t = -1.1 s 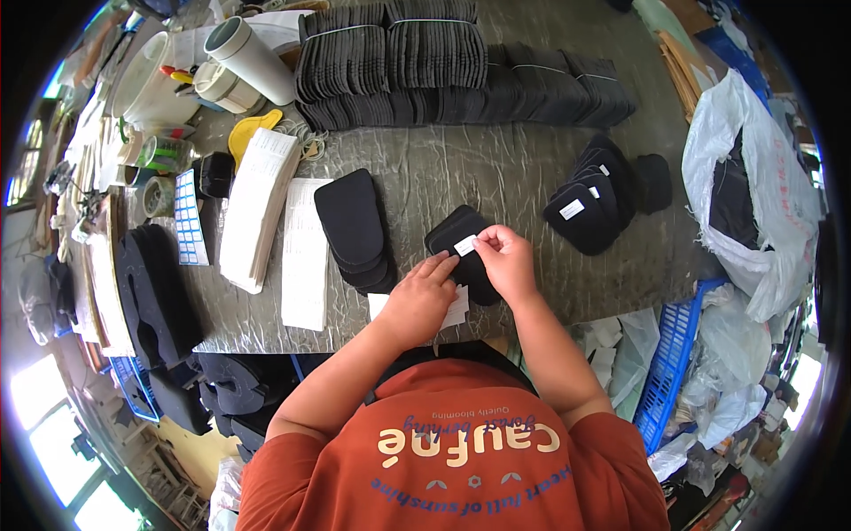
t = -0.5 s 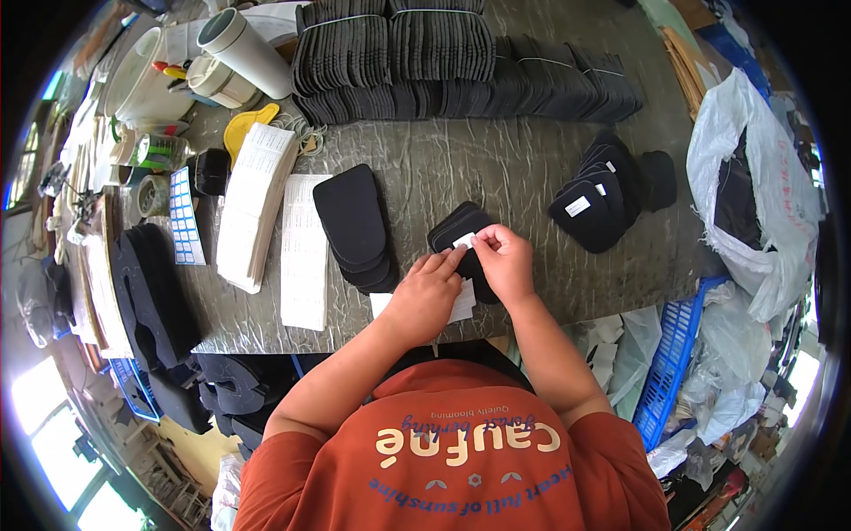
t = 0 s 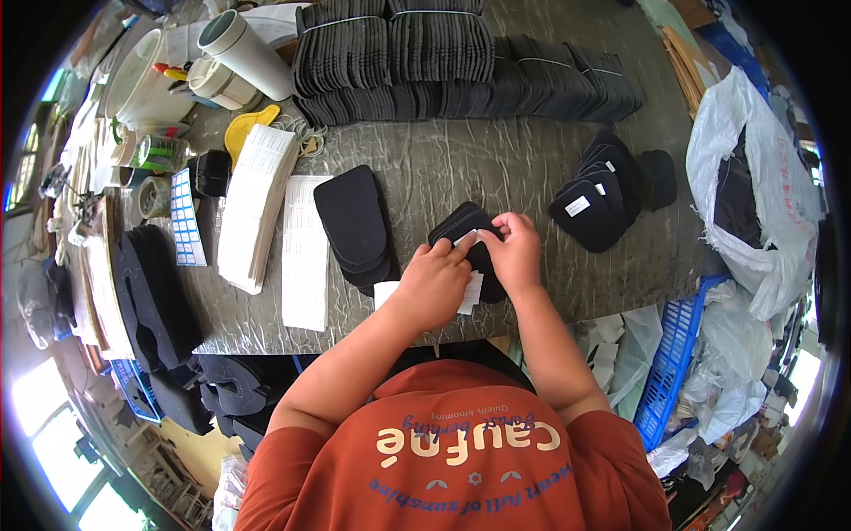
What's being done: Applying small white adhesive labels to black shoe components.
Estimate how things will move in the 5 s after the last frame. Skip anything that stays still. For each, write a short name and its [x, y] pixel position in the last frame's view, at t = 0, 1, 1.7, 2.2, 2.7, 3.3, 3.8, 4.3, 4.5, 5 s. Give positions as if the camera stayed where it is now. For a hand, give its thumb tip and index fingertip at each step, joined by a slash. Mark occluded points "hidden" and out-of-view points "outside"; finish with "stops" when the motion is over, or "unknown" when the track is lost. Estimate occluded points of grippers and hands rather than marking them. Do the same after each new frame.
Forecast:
white label backing sheet: [441, 295] [447, 305] [447, 304] [448, 306] [442, 307] [441, 309] [449, 304] [459, 304] [444, 309] [440, 308]
black shoe pad: [473, 250] [520, 233] [573, 215] [574, 218] [574, 218] [574, 218] [574, 218] hidden hidden hidden
black shoe pad: hidden [470, 248] [470, 248] [470, 248] [470, 248] [470, 248] [477, 255] [580, 223] stops
small white label: [467, 239] hidden [568, 201] [570, 202] [570, 202] [570, 202] [570, 202] hidden hidden hidden
small white label: hidden hidden hidden hidden [465, 243] [466, 240] [473, 237] [576, 209] stops
right hand: [484, 228]/[497, 223] [510, 260]/[517, 226] [572, 232]/[580, 206] [481, 275]/[487, 275] [475, 236]/[478, 237] [473, 235]/[477, 230] [490, 228]/[500, 228] [480, 274]/[482, 270] [479, 252]/[482, 251] [471, 234]/[475, 232]

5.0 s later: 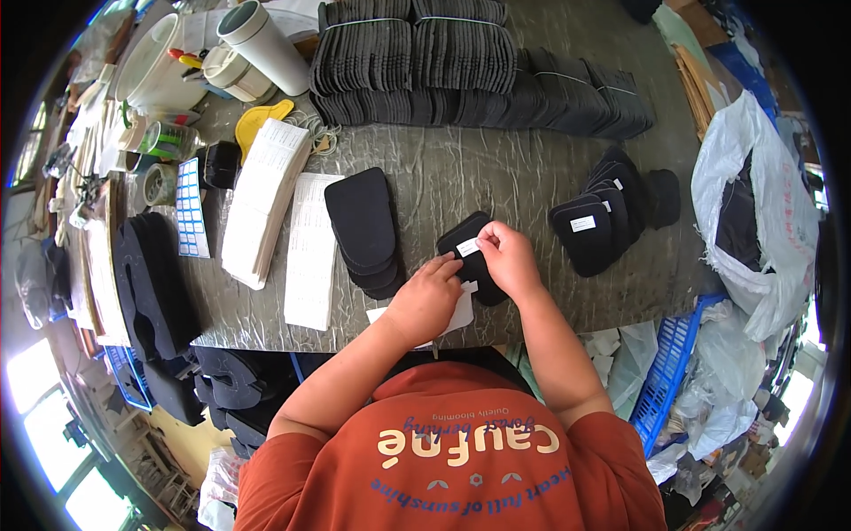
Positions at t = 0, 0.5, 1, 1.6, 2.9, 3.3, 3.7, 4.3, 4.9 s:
white label backing sheet: [443, 313] [443, 308] [451, 313] [444, 322] [454, 302] [462, 290] [484, 300] stops
black shoe pad: [475, 258] [474, 255] [571, 243] [580, 235] [580, 235] hidden hidden hidden hidden
black shoe pad: hidden hidden [479, 255] [479, 255] [481, 260] [568, 243] stops
small white label: [468, 247] [469, 243] [563, 228] [574, 221] [574, 221] hidden hidden hidden hidden
small white label: hidden hidden hidden [479, 262] [476, 243] [564, 231] stops
plain black shoe pad: [662, 196] [662, 196] [662, 196] [662, 196] [662, 196] [657, 190] [663, 199] [510, 271] [509, 257]
left hand: [454, 295]/[448, 289] [456, 292]/[455, 286] [452, 290]/[453, 282] [445, 278]/[438, 288] [460, 280]/[455, 277] [427, 244]/[420, 239] [405, 255]/[400, 228] [480, 265]/[468, 248] [474, 256]/[467, 236]
right hand: [478, 242]/[481, 240] [477, 239]/[488, 220] [583, 225]/[592, 218] [492, 260]/[497, 263] [492, 234]/[501, 229] [645, 203]/[660, 202] [646, 198]/[662, 197] [710, 185]/[710, 185] [703, 198]/[707, 205]

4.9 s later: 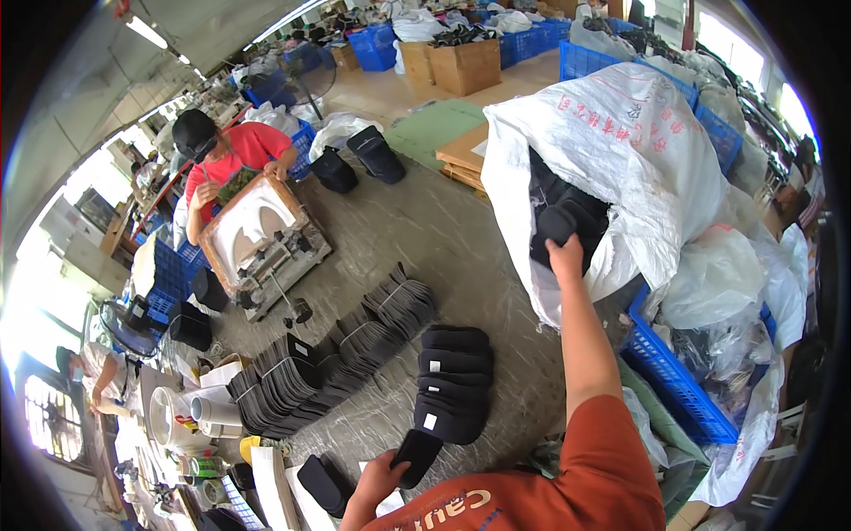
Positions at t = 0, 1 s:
plain black shoe pad: [416, 457] [435, 484]
plain black shoe pad: [557, 226] [436, 472]
left hand: [405, 467]/[398, 456] [422, 492]/[420, 478]
right hand: [544, 240]/[558, 234] [451, 477]/[437, 442]

